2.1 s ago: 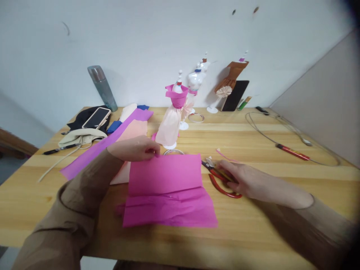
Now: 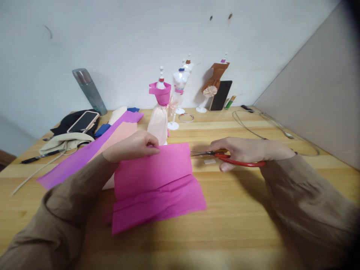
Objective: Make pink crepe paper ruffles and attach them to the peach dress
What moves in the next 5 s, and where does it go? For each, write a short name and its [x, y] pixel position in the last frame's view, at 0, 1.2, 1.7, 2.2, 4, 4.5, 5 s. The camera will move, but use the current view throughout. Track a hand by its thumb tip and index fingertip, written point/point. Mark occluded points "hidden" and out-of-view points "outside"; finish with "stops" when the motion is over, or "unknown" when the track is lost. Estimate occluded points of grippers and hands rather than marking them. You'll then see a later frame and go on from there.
red-handled scissors: [222, 156] [213, 159] [212, 159] hidden [208, 159] [202, 159] [199, 158]
right hand: [219, 171]/[199, 158] [207, 173]/[187, 158] [208, 174]/[189, 160] unknown

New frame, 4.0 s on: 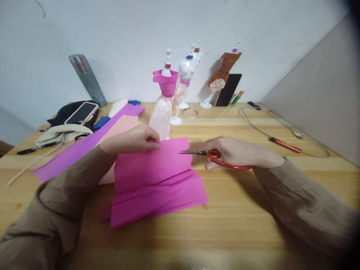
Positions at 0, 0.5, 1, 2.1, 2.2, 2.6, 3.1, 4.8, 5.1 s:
red-handled scissors: [213, 156] [206, 156] [203, 155] [203, 156] [203, 156] [203, 155] [202, 155] hidden [196, 150]
left hand: [154, 147]/[148, 150] [157, 148]/[150, 152] [155, 148]/[150, 154] [153, 147]/[146, 151] [153, 147]/[147, 152] [153, 147]/[147, 152] [155, 146]/[145, 149] [154, 143]/[144, 142] [154, 144]/[146, 144]
right hand: [206, 169]/[191, 156] [196, 168]/[185, 153] [192, 167]/[186, 154] [194, 166]/[183, 154] [194, 167]/[184, 155] [193, 168]/[182, 150] [192, 164]/[177, 149] unknown

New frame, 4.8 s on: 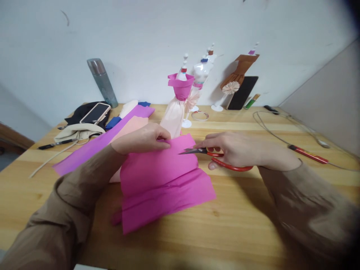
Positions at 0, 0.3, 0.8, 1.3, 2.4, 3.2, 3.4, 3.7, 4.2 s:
red-handled scissors: hidden [208, 155] [205, 157] [205, 157] [206, 158] [202, 159] [201, 159] stops

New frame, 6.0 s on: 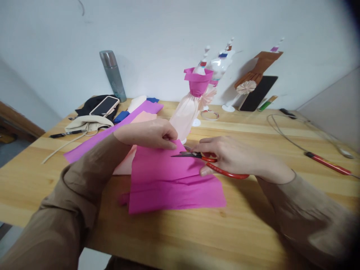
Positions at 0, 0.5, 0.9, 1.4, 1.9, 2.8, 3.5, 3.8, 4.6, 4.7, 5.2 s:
red-handled scissors: [208, 159] [208, 160] [209, 160] [207, 161] [207, 160] [204, 163] stops
left hand: [170, 145]/[161, 143] [169, 145]/[161, 141] [169, 145]/[161, 142] [169, 146]/[161, 145] [171, 146]/[160, 143] [171, 148]/[160, 147] [172, 149]/[161, 149] [171, 150]/[162, 148] [166, 146]/[154, 146] [166, 146]/[154, 146] [169, 145]/[158, 146]
right hand: [196, 173]/[187, 158] [195, 174]/[186, 158] [196, 176]/[187, 159] [196, 176]/[193, 165] [196, 177]/[191, 164] [190, 177]/[189, 165] [190, 182]/[191, 167] [189, 184]/[189, 168] [190, 181]/[191, 167] [190, 181]/[192, 168] [188, 179]/[196, 167]

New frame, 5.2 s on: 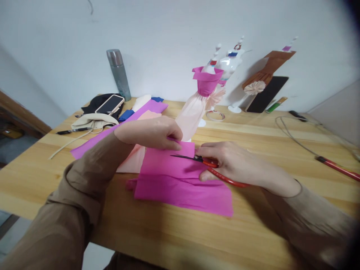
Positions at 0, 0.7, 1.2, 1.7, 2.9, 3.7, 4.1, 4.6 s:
red-handled scissors: [209, 162] [207, 164] [205, 164] [207, 164] [201, 158] [196, 159] [196, 162] [196, 163]
left hand: [175, 145]/[164, 145] [176, 146]/[168, 142] [175, 145]/[168, 140] [176, 144]/[168, 142] [162, 140]/[178, 128] [171, 137]/[181, 142] [173, 142]/[185, 151] [170, 141]/[181, 145]
right hand: [194, 179]/[201, 167] [191, 177]/[201, 170] [191, 175]/[207, 173] [191, 177]/[196, 168] [189, 169]/[180, 160] [183, 173]/[175, 152] [183, 177]/[193, 170] [183, 177]/[189, 174]

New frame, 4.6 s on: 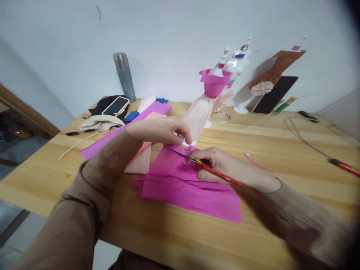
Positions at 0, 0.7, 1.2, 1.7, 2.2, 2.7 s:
right hand: [192, 178]/[197, 175] [190, 176]/[195, 174] [189, 178]/[188, 172] [189, 178]/[187, 169] [190, 175]/[187, 170] [188, 176]/[189, 172]

